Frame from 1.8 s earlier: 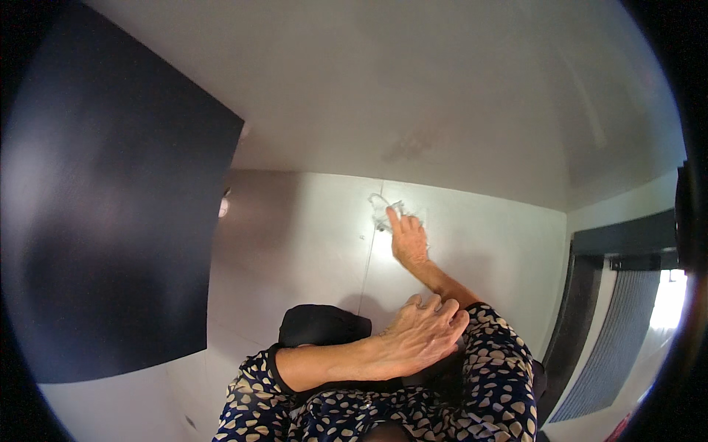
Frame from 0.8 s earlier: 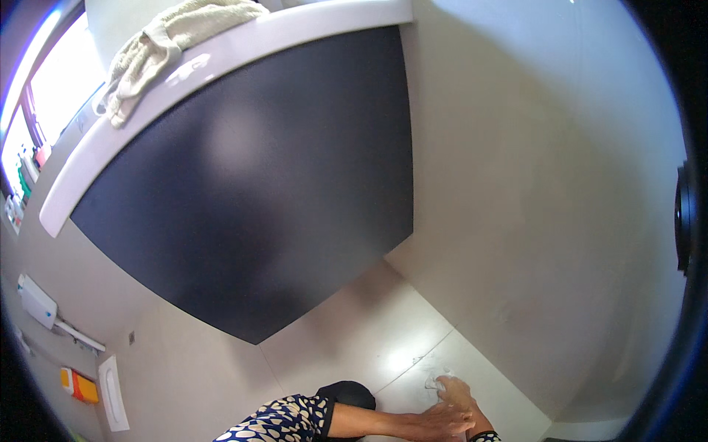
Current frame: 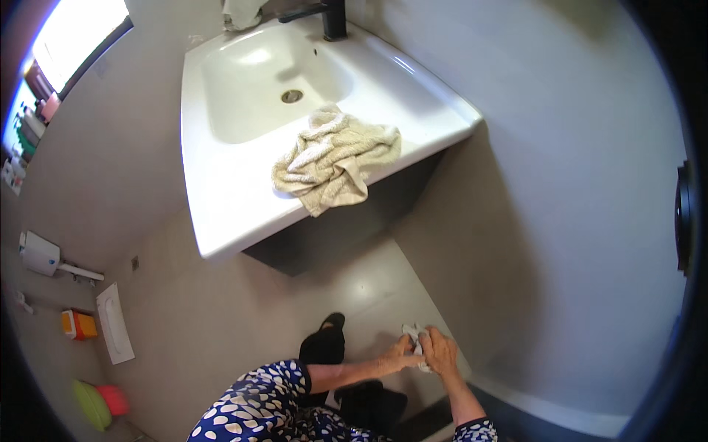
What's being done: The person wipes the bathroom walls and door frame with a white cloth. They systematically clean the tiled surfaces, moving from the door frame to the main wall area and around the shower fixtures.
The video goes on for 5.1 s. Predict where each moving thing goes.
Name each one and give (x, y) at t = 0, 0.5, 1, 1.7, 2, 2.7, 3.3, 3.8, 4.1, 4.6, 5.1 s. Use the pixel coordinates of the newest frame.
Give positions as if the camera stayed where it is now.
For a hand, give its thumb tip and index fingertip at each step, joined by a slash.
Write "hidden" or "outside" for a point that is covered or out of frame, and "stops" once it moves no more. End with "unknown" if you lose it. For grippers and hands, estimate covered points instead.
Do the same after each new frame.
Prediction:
white cleaning cloth: (418, 343) (450, 373) (438, 389) outside outside outside outside outside outside outside hidden
left hand: (423, 358)/(414, 339) (411, 386)/(411, 384) (374, 364)/(372, 374) (394, 431)/(393, 431) (416, 441)/(411, 440) (424, 425)/(421, 426) (445, 421)/outside (401, 421)/(407, 435) (402, 441)/outside outside unknown
right hand: (426, 337)/(430, 324) (488, 381)/(500, 349) (474, 415)/(499, 384) outside outside outside outside outside outside outside unknown

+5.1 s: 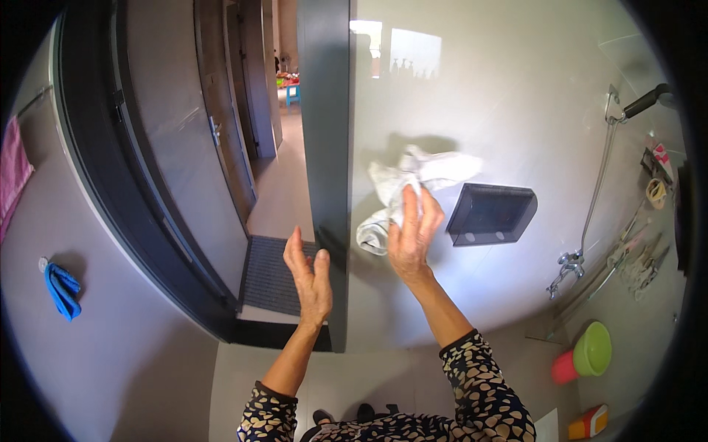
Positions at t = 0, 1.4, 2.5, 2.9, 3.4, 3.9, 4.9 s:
white cleaning cloth: (407, 186) (420, 62) (491, 71) (390, 118) (386, 135) (502, 117) (543, 106)
left hand: (321, 254)/(297, 232) (357, 186)/(328, 158) (348, 190)/(332, 163) (353, 194)/(341, 175) (365, 199)/(345, 174) (341, 192)/(337, 172) (378, 181)/(378, 158)
right hand: (398, 221)/(409, 191) (418, 63)/(415, 43) (484, 70)/(495, 45) (393, 128)/(383, 109) (380, 143)/(371, 122) (507, 116)/(516, 89) (546, 108)/(555, 82)

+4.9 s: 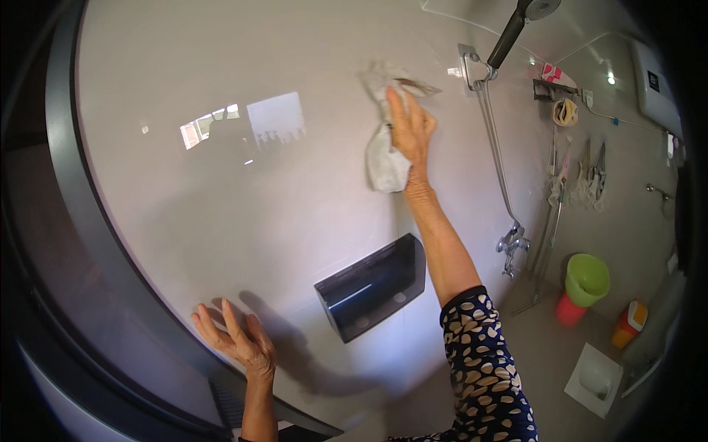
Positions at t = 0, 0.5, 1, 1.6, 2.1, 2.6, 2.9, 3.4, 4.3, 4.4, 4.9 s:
white cleaning cloth: (388, 127) (350, 111) (407, 59) (404, 64) (464, 146) (387, 125) (439, 136) (465, 224) (464, 145) (476, 158) (481, 236)
left hand: (241, 317)/(222, 301) (266, 300)/(236, 283) (264, 304)/(233, 288) (260, 303)/(229, 286) (259, 303)/(227, 287) stops
right hand: (395, 126)/(388, 90) (360, 135)/(347, 102) (405, 51)/(404, 21) (406, 69)/(410, 35) (459, 148)/(472, 119) (386, 149)/(386, 118) (430, 144)/(440, 113) (456, 215)/(478, 202) (459, 147)/(470, 120) (472, 157)/(484, 133) (480, 229)/(497, 219)

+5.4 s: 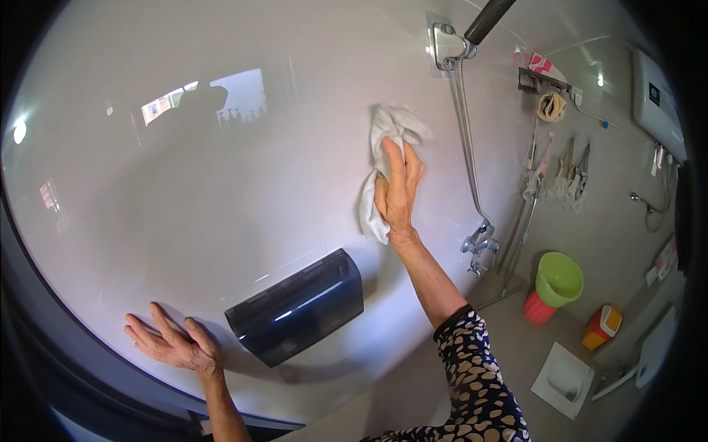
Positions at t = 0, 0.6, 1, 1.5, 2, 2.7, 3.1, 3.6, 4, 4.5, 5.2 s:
white cleaning cloth: (387, 155) (189, 219) (391, 159) (385, 270) (391, 235) (266, 292) (300, 274) (250, 298) (260, 248) (403, 192) (387, 170)
left hand: (182, 321)/(149, 305) (186, 318)/(152, 302) (191, 318)/(155, 303) (193, 315)/(153, 298) (193, 315)/(153, 300) (191, 317)/(155, 302) (195, 316)/(161, 299) (196, 318)/(163, 300) (190, 322)/(160, 302) (184, 319)/(157, 300) (178, 321)/(151, 302)
right hand: (383, 179)/(383, 144) (216, 229)/(180, 232) (376, 150)/(386, 114) (365, 285)/(376, 264) (390, 242)/(388, 218) (283, 295)/(269, 301) (327, 268)/(301, 278) (271, 297)/(253, 300) (277, 252)/(252, 253) (406, 203)/(397, 187) (356, 212)/(364, 177)

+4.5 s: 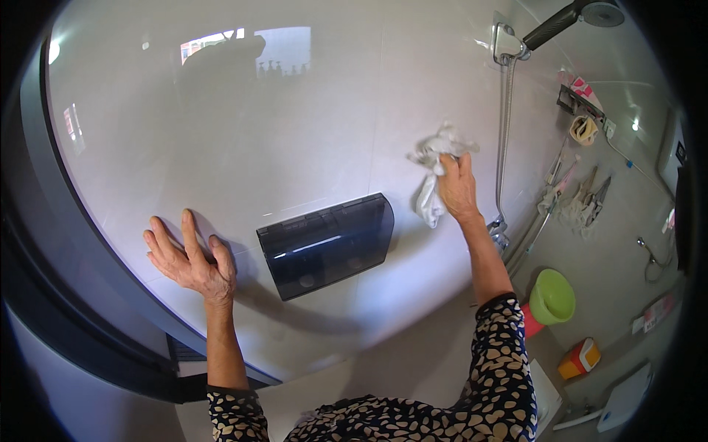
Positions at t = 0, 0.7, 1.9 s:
white cleaning cloth: (438, 164) (436, 134) (473, 170)
left hand: (207, 238)/(185, 211) (200, 239)/(177, 213) (191, 243)/(165, 220)
right hand: (439, 174)/(434, 158) (399, 166)/(416, 134) (478, 167)/(497, 163)

